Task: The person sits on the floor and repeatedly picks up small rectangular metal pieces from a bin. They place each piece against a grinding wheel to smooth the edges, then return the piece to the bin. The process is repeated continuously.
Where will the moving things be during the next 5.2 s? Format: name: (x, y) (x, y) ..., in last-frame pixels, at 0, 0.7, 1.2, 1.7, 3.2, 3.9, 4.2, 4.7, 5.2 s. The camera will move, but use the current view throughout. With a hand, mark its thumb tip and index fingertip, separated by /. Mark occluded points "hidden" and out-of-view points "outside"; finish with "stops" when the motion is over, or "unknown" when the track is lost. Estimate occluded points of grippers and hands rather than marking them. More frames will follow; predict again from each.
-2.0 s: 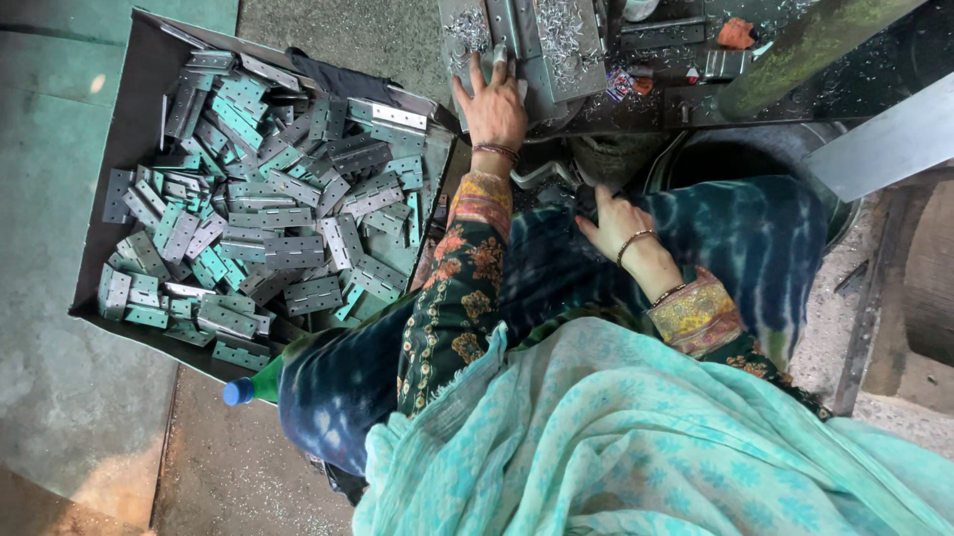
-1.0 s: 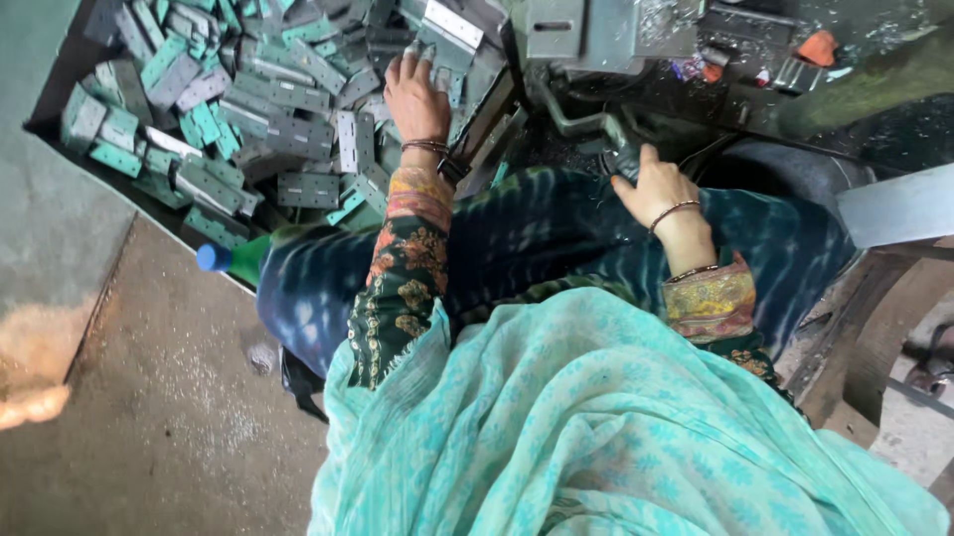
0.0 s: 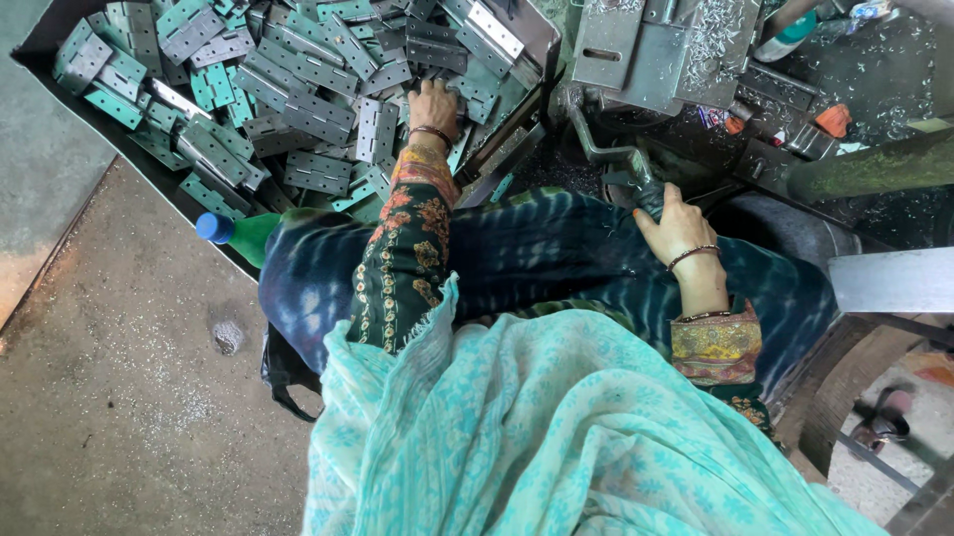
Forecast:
steel butt hinge: hidden (440, 91) (653, 62) (647, 52) (658, 33) (654, 27) (654, 18) (656, 69) (662, 87)
bent metal lever with black grip: (647, 189) (651, 186) (650, 194) (652, 192) (645, 207) (640, 209) (635, 212) (655, 196) (655, 188)
left hand: (448, 119)/(450, 102) (441, 106)/(437, 73) (643, 126)/(651, 83) (652, 108)/(657, 76) (625, 75)/(636, 46) (635, 66)/(633, 42) (633, 59)/(637, 30) (619, 122)/(626, 93) (628, 116)/(640, 93)
right hand: (637, 214)/(669, 191) (637, 213)/(668, 193) (638, 219)/(672, 191) (634, 221)/(667, 194) (629, 235)/(659, 215) (626, 232)/(652, 220) (617, 237)/(645, 218) (639, 220)/(667, 206) (643, 201)/(667, 192)

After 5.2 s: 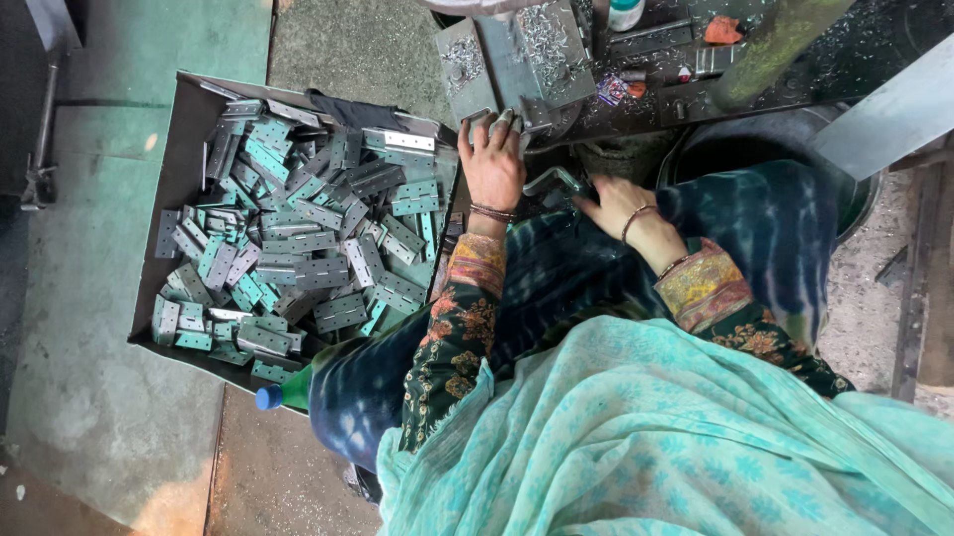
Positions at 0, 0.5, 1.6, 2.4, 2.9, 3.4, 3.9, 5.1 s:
steel butt hinge: (526, 115) (542, 95) (517, 91) (516, 87) (509, 61) (505, 48) hidden (494, 59)
bent metal lever with black grip: (577, 186) (573, 184) (587, 209) (588, 218) (590, 208) (588, 202) (584, 201) (578, 197)
left hand: (515, 148)/(514, 128) (493, 119)/(484, 85) (525, 127)/(518, 118) (515, 123)/(513, 113) (516, 113)/(512, 98) (514, 103)/(509, 88) (405, 210)/(390, 197) (407, 199)/(395, 193)
right hand: (577, 200)/(598, 181) (561, 115)/(567, 93) (592, 241)/(600, 197) (590, 240)/(604, 200) (590, 232)/(603, 195) (589, 236)/(605, 197) (588, 229)/(603, 185) (583, 225)/(596, 181)

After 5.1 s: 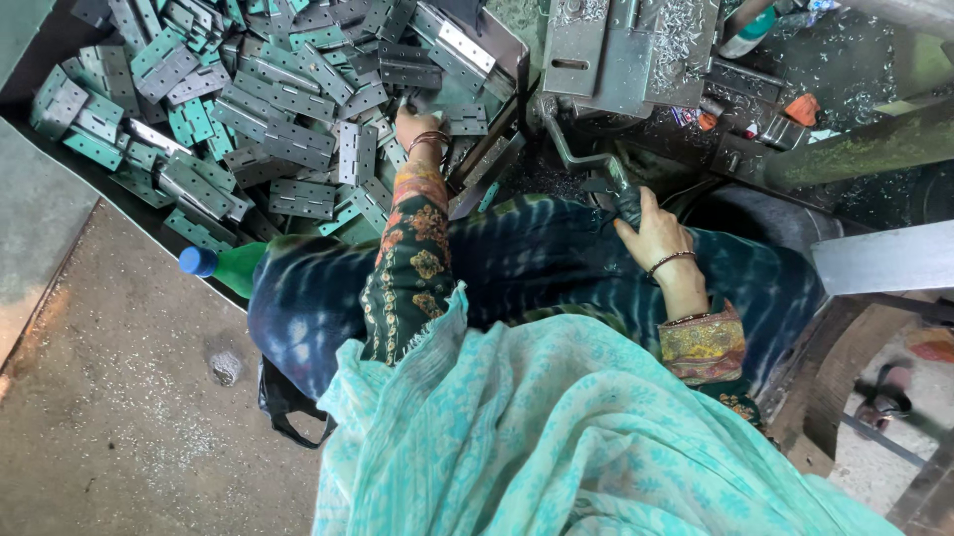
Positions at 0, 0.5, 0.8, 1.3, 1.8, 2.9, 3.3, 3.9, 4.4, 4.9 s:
steel butt hinge: (456, 121) (606, 49) (635, 60) (629, 52) (624, 43) (631, 52) (630, 47) (633, 37) stops
bent metal lever with black grip: (626, 194) (623, 192) (622, 196) (622, 202) (618, 212) (622, 211) (622, 202) (620, 208) (619, 213) (620, 199)
left hand: (427, 110)/(415, 98) (562, 98)/(590, 70) (610, 127)/(631, 99) (606, 102)/(613, 86) (604, 101)/(611, 79) (589, 84)/(600, 65) (591, 76)/(599, 55) (595, 79)/(604, 51) (601, 64)/(603, 44) (601, 94)/(592, 81)
right hand: (619, 223)/(648, 184) (616, 223)/(645, 186) (616, 224)/(645, 189) (617, 231)/(644, 191) (609, 235)/(638, 203) (612, 235)/(640, 213) (613, 231)/(642, 210) (609, 231)/(636, 210) (605, 240)/(633, 216) (613, 225)/(641, 207)

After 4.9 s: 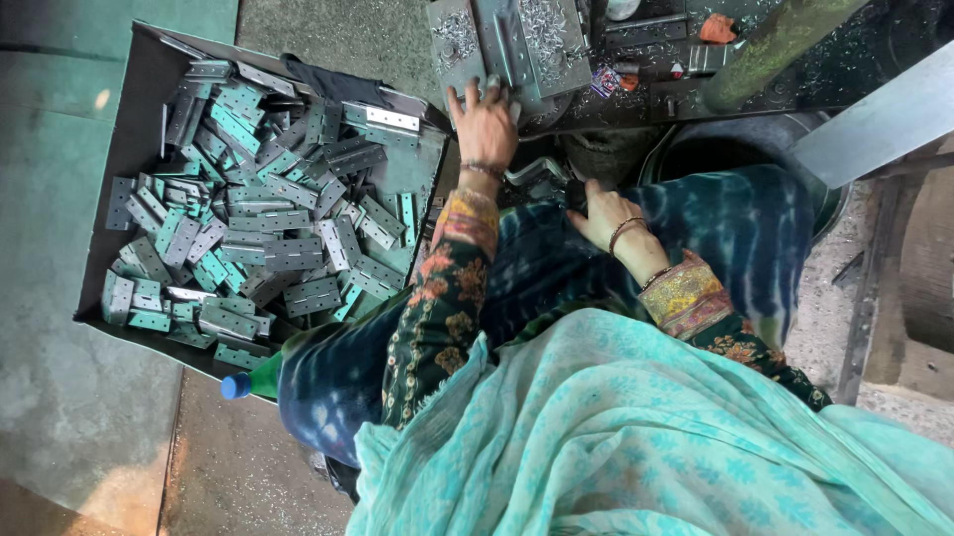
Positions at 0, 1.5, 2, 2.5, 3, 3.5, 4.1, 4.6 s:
steel butt hinge: (505, 52) (510, 86) (515, 69) (516, 59) (518, 63) (516, 56) (512, 50) hidden
bent metal lever with black grip: (569, 188) hidden (569, 178) (578, 197) (582, 202) (581, 206) (578, 201) (577, 199)
left hand: (514, 103)/(504, 94) (524, 127)/(508, 97) (518, 105)/(511, 98) (513, 102)/(510, 87) (516, 93)/(513, 79) (504, 80)/(504, 65) (506, 85)/(503, 65) (504, 94)/(501, 77)
right hand: (571, 213)/(594, 187) (550, 131)/(535, 105) (568, 184)/(571, 147) (577, 224)/(592, 182) (578, 228)/(596, 185) (579, 230)/(596, 191) (580, 231)/(597, 192) (576, 228)/(593, 185)

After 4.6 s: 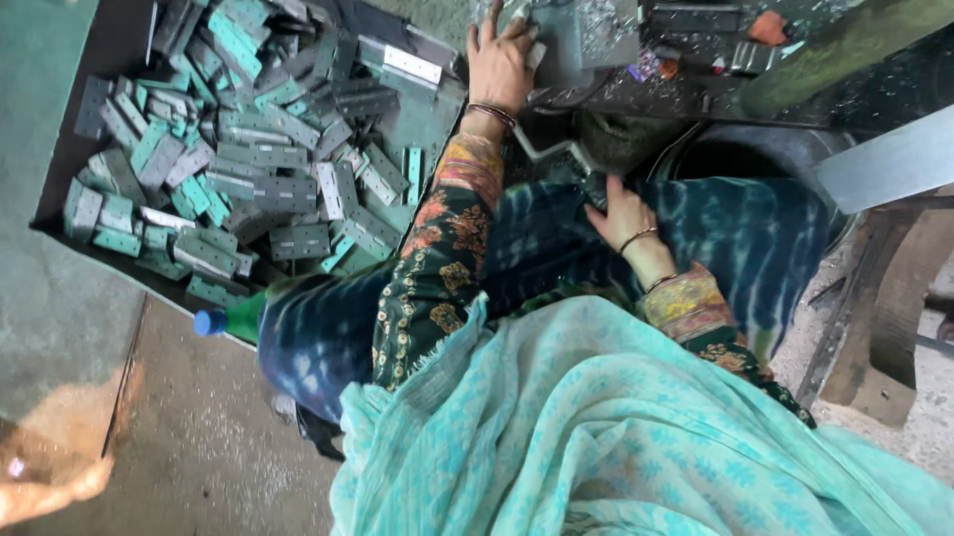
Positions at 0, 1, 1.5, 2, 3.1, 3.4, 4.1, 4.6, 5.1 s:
steel butt hinge: (380, 176) (368, 154) (388, 157) (417, 115) (555, 19) (552, 6) (545, 10) (550, 5) outside
bent metal lever with black grip: (592, 177) (598, 160) (597, 159) (595, 159) (593, 158) (594, 157) (589, 180) (590, 173) (588, 168)
left hand: (534, 50)/(534, 30) (404, 162)/(369, 155) (394, 164)/(359, 175) (423, 130)/(380, 112) (555, 81)/(564, 52) (559, 60)/(560, 50) (554, 69)/(569, 36) (530, 55)/(536, 38) (527, 38)/(533, 15)
right hand: (585, 208)/(610, 165) (594, 191)/(618, 152) (593, 192)/(620, 150) (591, 191)/(617, 155) (592, 189)/(617, 147) (590, 190)/(619, 163) (585, 210)/(609, 174) (584, 202)/(610, 174) (585, 201)/(611, 176)

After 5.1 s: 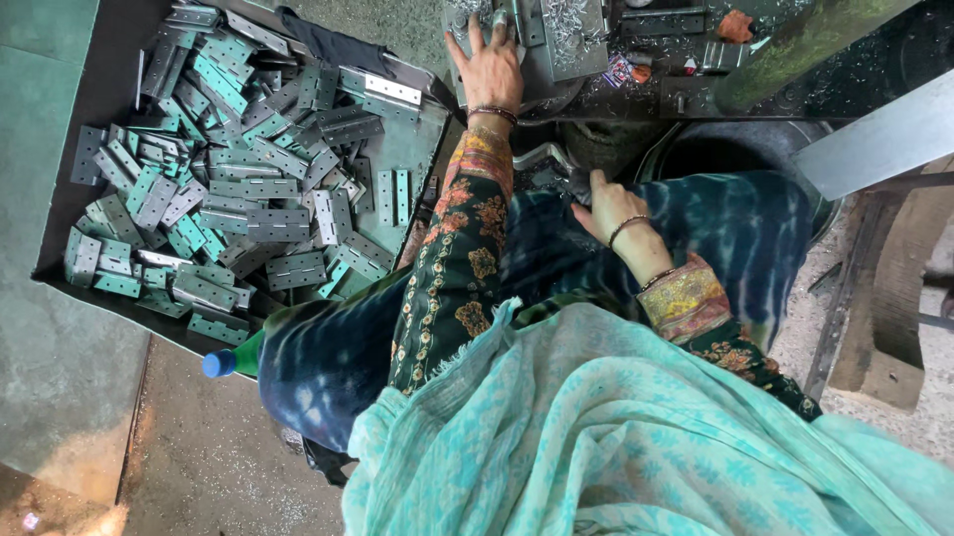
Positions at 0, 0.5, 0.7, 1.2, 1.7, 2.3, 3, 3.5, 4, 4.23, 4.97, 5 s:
steel butt hinge: (522, 21) (519, 14) (520, 18) (519, 10) (515, 8) (518, 66) (517, 65) (546, 71) (522, 63) (528, 54) (523, 44) (522, 46)
left hand: (505, 58)/(509, 37) (501, 59)/(505, 35) (503, 55)/(505, 35) (509, 59)/(505, 48) (511, 43)/(505, 20) (514, 125)/(513, 101) (512, 112)/(508, 95) (511, 91)/(510, 78) (504, 98)/(492, 73) (527, 111)/(516, 82) (523, 93)/(517, 77) (523, 93)/(516, 77)
right hand: (575, 210)/(598, 183) (574, 200)/(597, 171) (574, 208)/(597, 179) (575, 203)/(598, 180) (571, 212)/(592, 182) (569, 200)/(593, 167) (567, 201)/(591, 170) (571, 93)/(581, 69) (544, 96)/(528, 75) (551, 110)/(534, 77) (575, 221)/(596, 181) (575, 219)/(597, 179)

